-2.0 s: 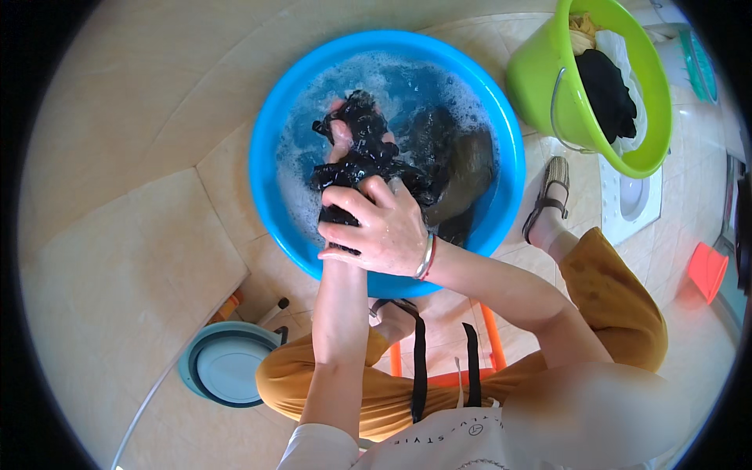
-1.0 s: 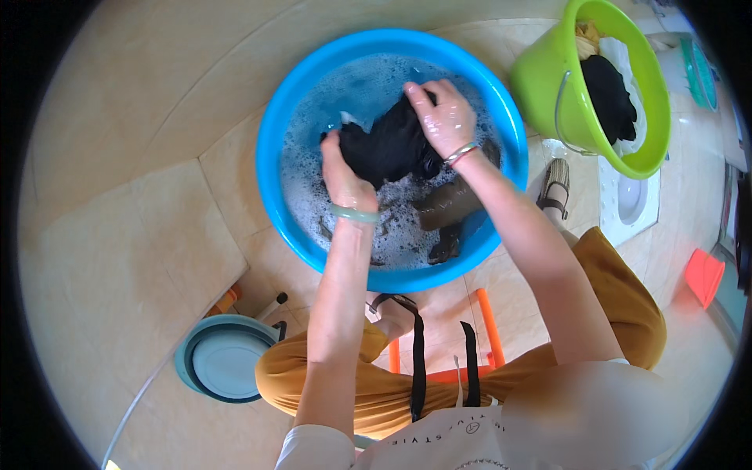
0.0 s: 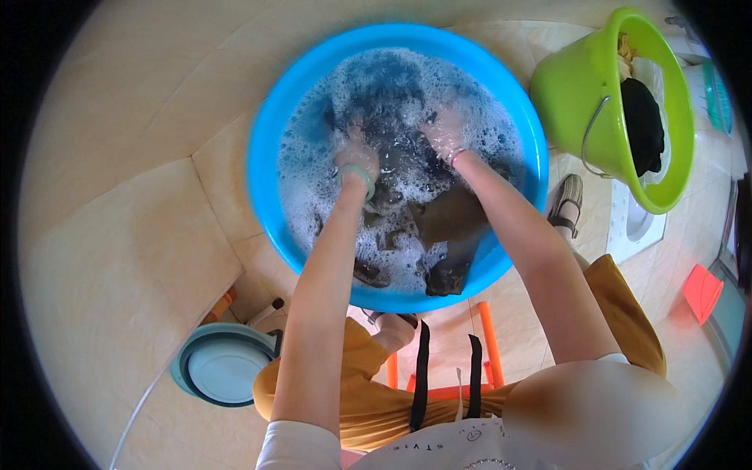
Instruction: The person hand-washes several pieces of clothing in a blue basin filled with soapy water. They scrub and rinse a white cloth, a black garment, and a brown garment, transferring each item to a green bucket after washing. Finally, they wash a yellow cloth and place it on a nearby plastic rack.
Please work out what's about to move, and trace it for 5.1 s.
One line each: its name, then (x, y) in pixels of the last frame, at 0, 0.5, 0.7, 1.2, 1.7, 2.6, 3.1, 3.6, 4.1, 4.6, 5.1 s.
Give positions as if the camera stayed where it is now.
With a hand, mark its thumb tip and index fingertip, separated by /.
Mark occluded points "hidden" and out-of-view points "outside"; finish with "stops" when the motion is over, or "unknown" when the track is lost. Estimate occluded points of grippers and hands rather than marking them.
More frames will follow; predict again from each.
black garment: (394, 135) (378, 147) (390, 184) (412, 170) (424, 180) (442, 195) (429, 158) (428, 211) (459, 259) (455, 255) (450, 290)
left hand: (360, 150)/(356, 128) (348, 142)/(383, 127) (366, 170)/(390, 157) (373, 165)/(388, 159) (385, 183)/(419, 185) (465, 252)/(473, 244) (483, 236)/(450, 212) (422, 227)/(448, 216) (431, 241)/(504, 270) (386, 227)/(473, 212) (418, 241)/(494, 261)
right hand: (414, 127)/(422, 104) (406, 206)/(399, 192) (437, 169)/(447, 139) (448, 160)/(464, 164) (448, 111)/(439, 94) (439, 155)/(415, 148) (410, 168)/(419, 147) (410, 199)/(443, 183) (497, 113)/(426, 77) (455, 173)/(450, 147) (562, 219)/(392, 152)

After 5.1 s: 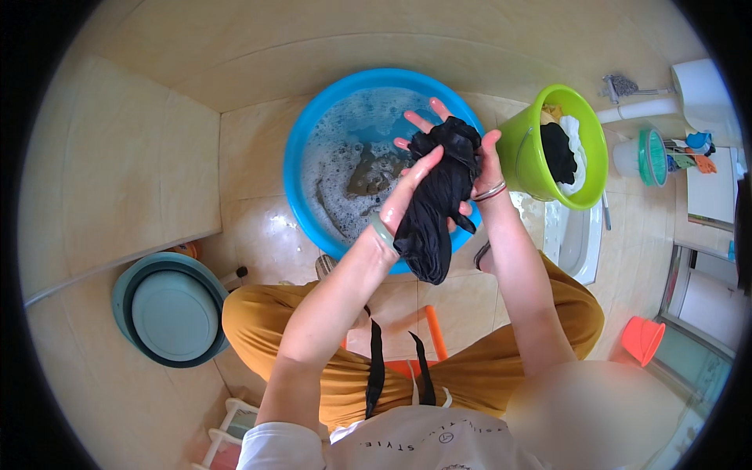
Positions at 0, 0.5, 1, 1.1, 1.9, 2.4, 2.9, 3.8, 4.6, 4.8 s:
black garment: (439, 194) (443, 202) (439, 184) (436, 183) (412, 150) (439, 151) (493, 169) (569, 126) stops
brown garment: (374, 174) (374, 174) (374, 174) (374, 174) (374, 174) (374, 174) (374, 174) (374, 174) (405, 184) (411, 178)
left hand: (433, 148)/(468, 169) (467, 175)/(468, 182) (460, 198)/(442, 180) (458, 198)/(436, 179) (429, 164)/(408, 135) (358, 133)/(382, 124) (532, 136)/(522, 135) (437, 151)/(431, 132) (401, 195)/(393, 172) (390, 171)/(389, 167)
right hand: (500, 128)/(434, 104) (432, 121)/(419, 114) (407, 119)/(418, 147) (405, 121)/(415, 148) (442, 149)/(440, 132) (542, 147)/(532, 132) (512, 174)/(530, 140) (529, 152)/(536, 143) (414, 184)/(424, 172) (410, 174)/(420, 164)

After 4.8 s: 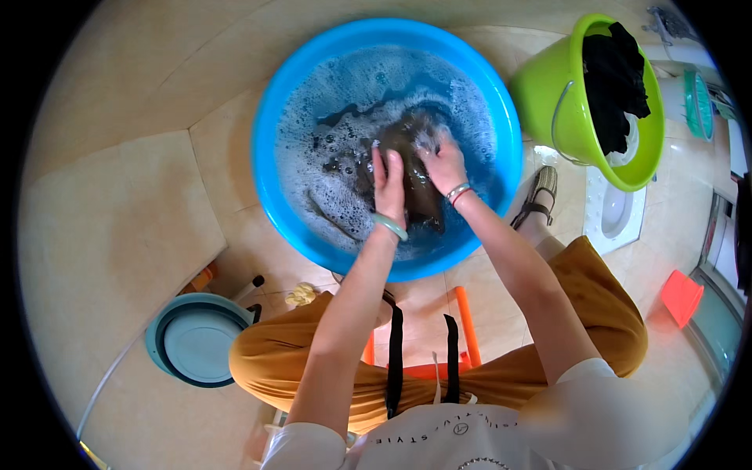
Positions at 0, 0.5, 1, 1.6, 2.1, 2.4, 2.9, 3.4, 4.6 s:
brown garment: (411, 164) (397, 163) (386, 148) (385, 162) (387, 158) (389, 145) (414, 142) (406, 182) (400, 173)
left hand: (385, 155)/(387, 145) (365, 161)/(398, 156) (368, 156)/(384, 150) (384, 156)/(363, 145) (367, 120)/(350, 111) (342, 124)/(365, 116) (364, 136)/(380, 126) (376, 150)/(368, 143) (382, 163)/(370, 122)
right hand: (415, 149)/(426, 132) (355, 261)/(365, 254) (367, 171)/(383, 182) (398, 165)/(428, 115) (382, 134)/(392, 108) (350, 204)/(353, 190) (353, 163)/(362, 149) (423, 159)/(434, 146) (402, 154)/(403, 117)

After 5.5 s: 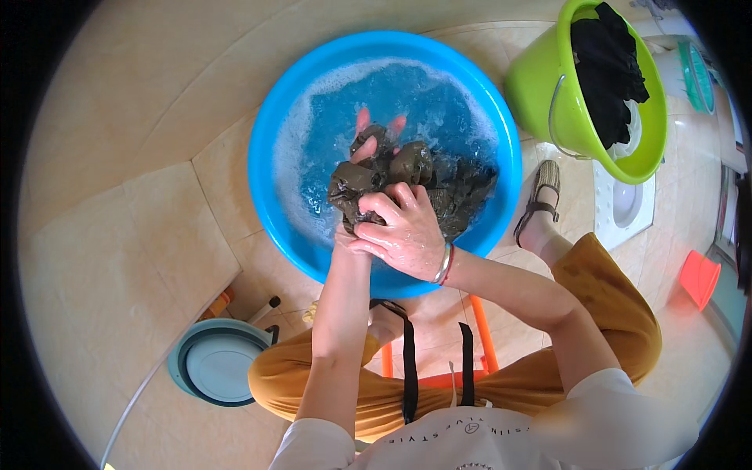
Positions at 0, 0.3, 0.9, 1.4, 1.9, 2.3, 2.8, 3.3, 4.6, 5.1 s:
brown garment: (405, 179) (411, 187) (394, 183) (402, 195) (408, 177) (421, 194) (389, 200) (396, 175) (413, 207) (374, 228)
left hand: (364, 141)/(371, 116) (348, 160)/(369, 144) (351, 152)/(336, 139) (359, 139)/(369, 132) (361, 139)/(371, 122) (346, 141)/(357, 141) (342, 139)/(347, 133) (428, 211)/(388, 197) (327, 189)/(307, 152) (179, 165)/(154, 117)
right hand: (360, 244)/(373, 235) (336, 227)/(355, 221) (401, 134)/(410, 111) (398, 140)/(401, 121) (351, 238)/(361, 223) (337, 204)/(360, 207) (401, 121)/(412, 132) (420, 123)/(413, 117) (552, 133)/(559, 87) unknown

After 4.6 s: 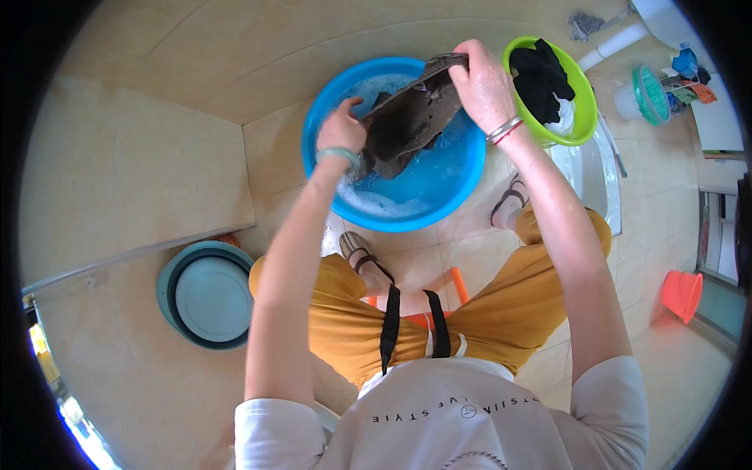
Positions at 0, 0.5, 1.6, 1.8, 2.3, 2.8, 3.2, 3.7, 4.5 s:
brown garment: (409, 117) (396, 79) (397, 135) (400, 138) (405, 147) (405, 143) (389, 101) (399, 80) (429, 164)
left hand: (361, 120)/(355, 99) (324, 53)/(307, 40) (369, 186)/(401, 163) (377, 186)/(402, 164) (381, 189)/(389, 181) (378, 136)/(386, 134) (388, 33)/(398, 39) (346, 58)/(354, 69) (403, 137)/(415, 132)
right hand: (458, 61)/(460, 49) outside (431, 177)/(414, 156) (431, 179)/(416, 158) (436, 175)/(426, 168) (431, 120)/(415, 119) (395, 84)/(389, 23) (419, 40)/outside (476, 212)/(460, 199)

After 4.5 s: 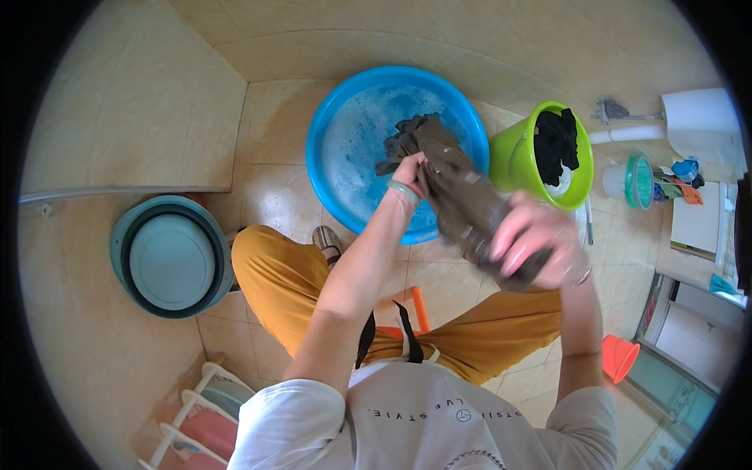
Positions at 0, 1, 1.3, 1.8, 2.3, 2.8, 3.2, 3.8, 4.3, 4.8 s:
brown garment: (458, 194) (451, 148) (443, 152) (440, 137) (436, 120) (442, 131) (457, 142) (462, 122) (445, 117) (446, 138)
left hand: (425, 154)/(438, 153) (422, 134)/(452, 130) (412, 154)/(438, 145) (470, 173)/(431, 134) (454, 185)/(420, 143) (445, 136)/(460, 141) (442, 158)/(467, 164) (484, 185)/(448, 152) (470, 176)/(433, 146) (422, 113)/(427, 123)
right hand: (512, 258)/(513, 248) (481, 177)/(451, 164) (479, 147)/(433, 132) (446, 125)/(438, 125) (429, 121)/(452, 107) (484, 147)/(461, 143) (491, 126)/(446, 120) (467, 104)/(452, 112) (442, 113)/(451, 116) (441, 126)/(442, 121)

